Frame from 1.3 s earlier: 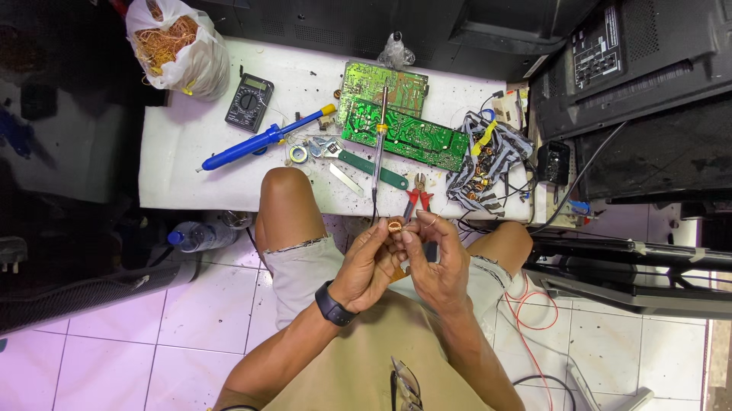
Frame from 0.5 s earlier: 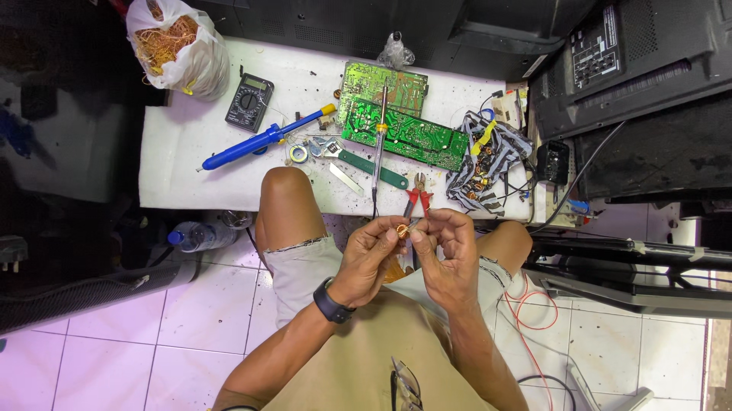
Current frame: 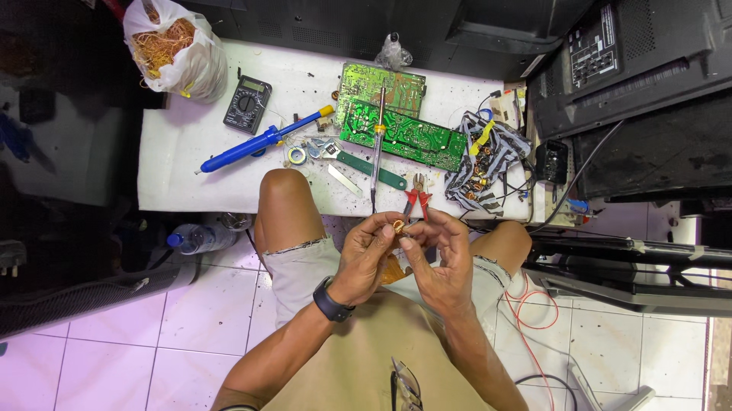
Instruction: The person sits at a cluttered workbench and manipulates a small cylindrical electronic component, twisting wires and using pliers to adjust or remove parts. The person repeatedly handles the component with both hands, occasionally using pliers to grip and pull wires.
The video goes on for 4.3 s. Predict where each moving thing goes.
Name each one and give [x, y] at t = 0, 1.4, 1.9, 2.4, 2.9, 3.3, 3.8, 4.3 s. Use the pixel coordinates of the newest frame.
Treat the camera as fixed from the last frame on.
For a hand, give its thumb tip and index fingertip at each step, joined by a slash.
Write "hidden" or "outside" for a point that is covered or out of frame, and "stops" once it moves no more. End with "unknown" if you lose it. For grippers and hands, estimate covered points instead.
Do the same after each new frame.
small copper-wound toroid coil: [399, 227] [407, 241] [403, 237] [408, 239] [404, 238] [405, 234] [400, 234] [406, 227]
left hand: [392, 224]/[404, 215] [412, 247]/[403, 231] [407, 244]/[398, 227] [412, 248]/[401, 229] [407, 244]/[402, 231] [392, 242]/[401, 237] [390, 238]/[390, 240] [401, 238]/[394, 236]
right hand: [404, 240]/[431, 211] [415, 245]/[436, 221] [409, 241]/[435, 215] [418, 244]/[429, 226] [413, 234]/[415, 209] [412, 235]/[416, 211] [408, 234]/[413, 213] [411, 229]/[430, 205]

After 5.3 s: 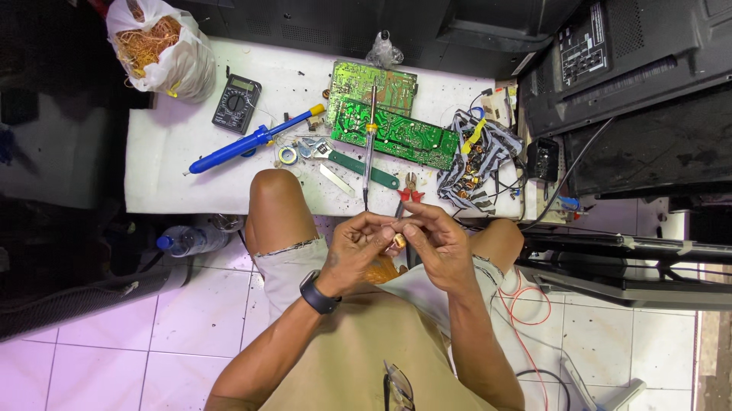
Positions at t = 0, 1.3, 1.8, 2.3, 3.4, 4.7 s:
small copper-wound toroid coil: [398, 241] [387, 223] [389, 231] [387, 221] [386, 226] [390, 229]
right hand: [407, 228]/[407, 204] [392, 239]/[402, 211] [399, 236]/[404, 212] [400, 230]/[405, 219] [392, 228]/[413, 213] [392, 231]/[406, 204]

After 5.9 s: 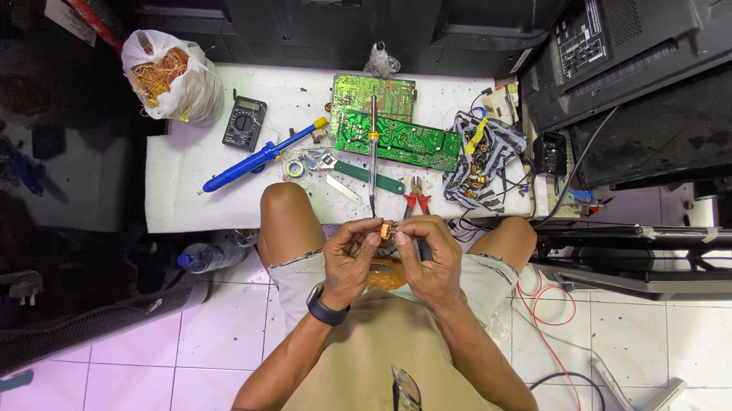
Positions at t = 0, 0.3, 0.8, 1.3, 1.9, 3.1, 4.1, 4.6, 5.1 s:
left hand: [376, 235]/[378, 221] [374, 232]/[378, 222] [376, 226]/[376, 228] [378, 227]/[378, 229] [368, 232]/[376, 228] [374, 235]/[377, 237] [370, 232]/[388, 214] [369, 238]/[382, 221] [376, 238]/[383, 220]
right hand: [400, 232]/[400, 230] [387, 238]/[391, 221] [402, 232]/[393, 220] [400, 233]/[392, 221] [397, 236]/[392, 221] [391, 236]/[385, 223] [387, 244]/[374, 229] [388, 237]/[396, 223] [370, 257]/[380, 244]

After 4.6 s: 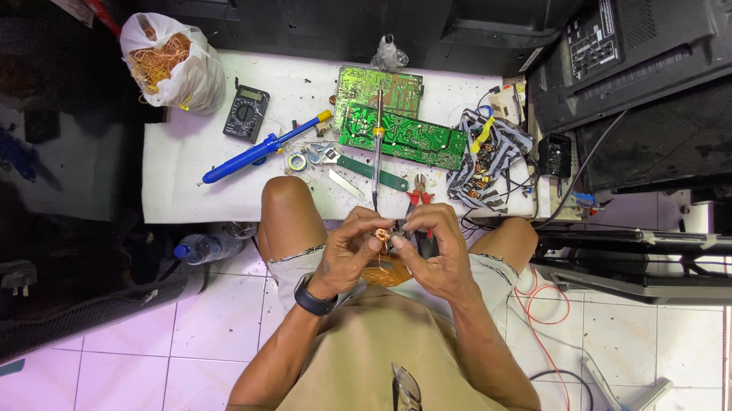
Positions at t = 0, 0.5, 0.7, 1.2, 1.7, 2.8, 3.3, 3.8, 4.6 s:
left hand: [375, 237]/[388, 220] [382, 237]/[388, 218] [385, 236]/[388, 219] [384, 241]/[384, 216] [385, 244]/[386, 215] [383, 251]/[385, 230] [376, 239]/[374, 223] [380, 231]/[376, 214] [379, 234]/[379, 216]
right hand: [395, 238]/[404, 223] [376, 257]/[387, 244] [386, 244]/[389, 239] [394, 235]/[395, 233] [391, 247]/[397, 252] [397, 256]/[399, 237] [388, 249]/[385, 229] [386, 238]/[385, 236] [384, 239]/[398, 220]

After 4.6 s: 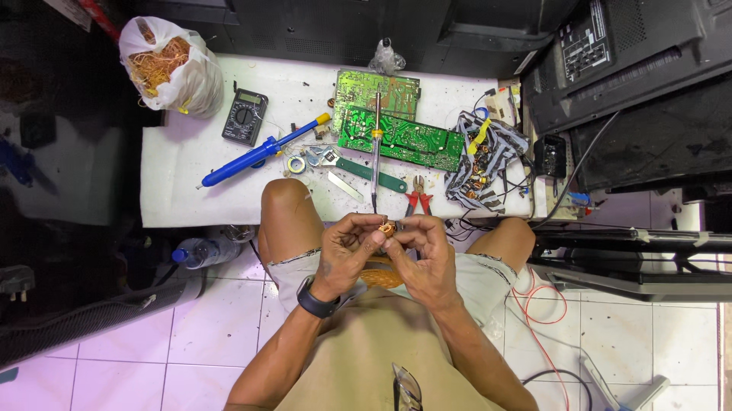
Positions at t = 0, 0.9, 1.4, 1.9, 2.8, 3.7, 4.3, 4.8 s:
left hand: [382, 235]/[382, 218] [387, 233]/[382, 212] [386, 237]/[388, 217] [388, 241]/[390, 223] [389, 245]/[394, 234] [387, 238]/[395, 225] [385, 233]/[388, 217] [379, 233]/[385, 217]
right hand: [388, 240]/[402, 221] [402, 227]/[397, 224] [393, 240]/[399, 238] [397, 235]/[397, 235] [397, 239]/[399, 239] [395, 238]/[396, 242] [388, 232]/[392, 232] [378, 244]/[390, 247]

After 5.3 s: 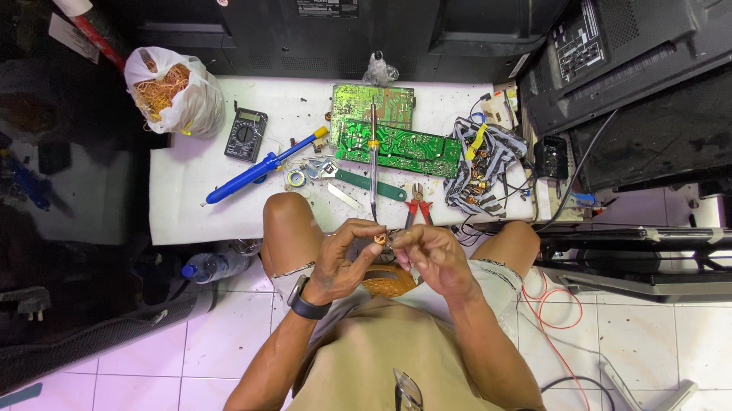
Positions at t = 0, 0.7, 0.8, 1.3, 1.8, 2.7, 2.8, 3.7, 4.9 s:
small copper-wound toroid coil: [380, 239] [367, 225] [368, 226] [377, 227] [375, 223] [378, 226] [378, 227] [361, 216] [368, 220]
left hand: [376, 245]/[380, 228] [369, 234]/[365, 213] [369, 234]/[367, 214] [376, 232]/[377, 215] [375, 229]/[373, 211] [376, 233]/[377, 216] [378, 234]/[378, 216] [365, 224]/[360, 207] [369, 227]/[365, 209]
right hand: [434, 254]/[400, 247] [385, 272]/[380, 264] [385, 246]/[383, 234] [385, 236]/[381, 236] [386, 237]/[395, 224] [384, 238]/[388, 217] [389, 239]/[389, 224] [373, 282]/[365, 271] [373, 236]/[371, 231]

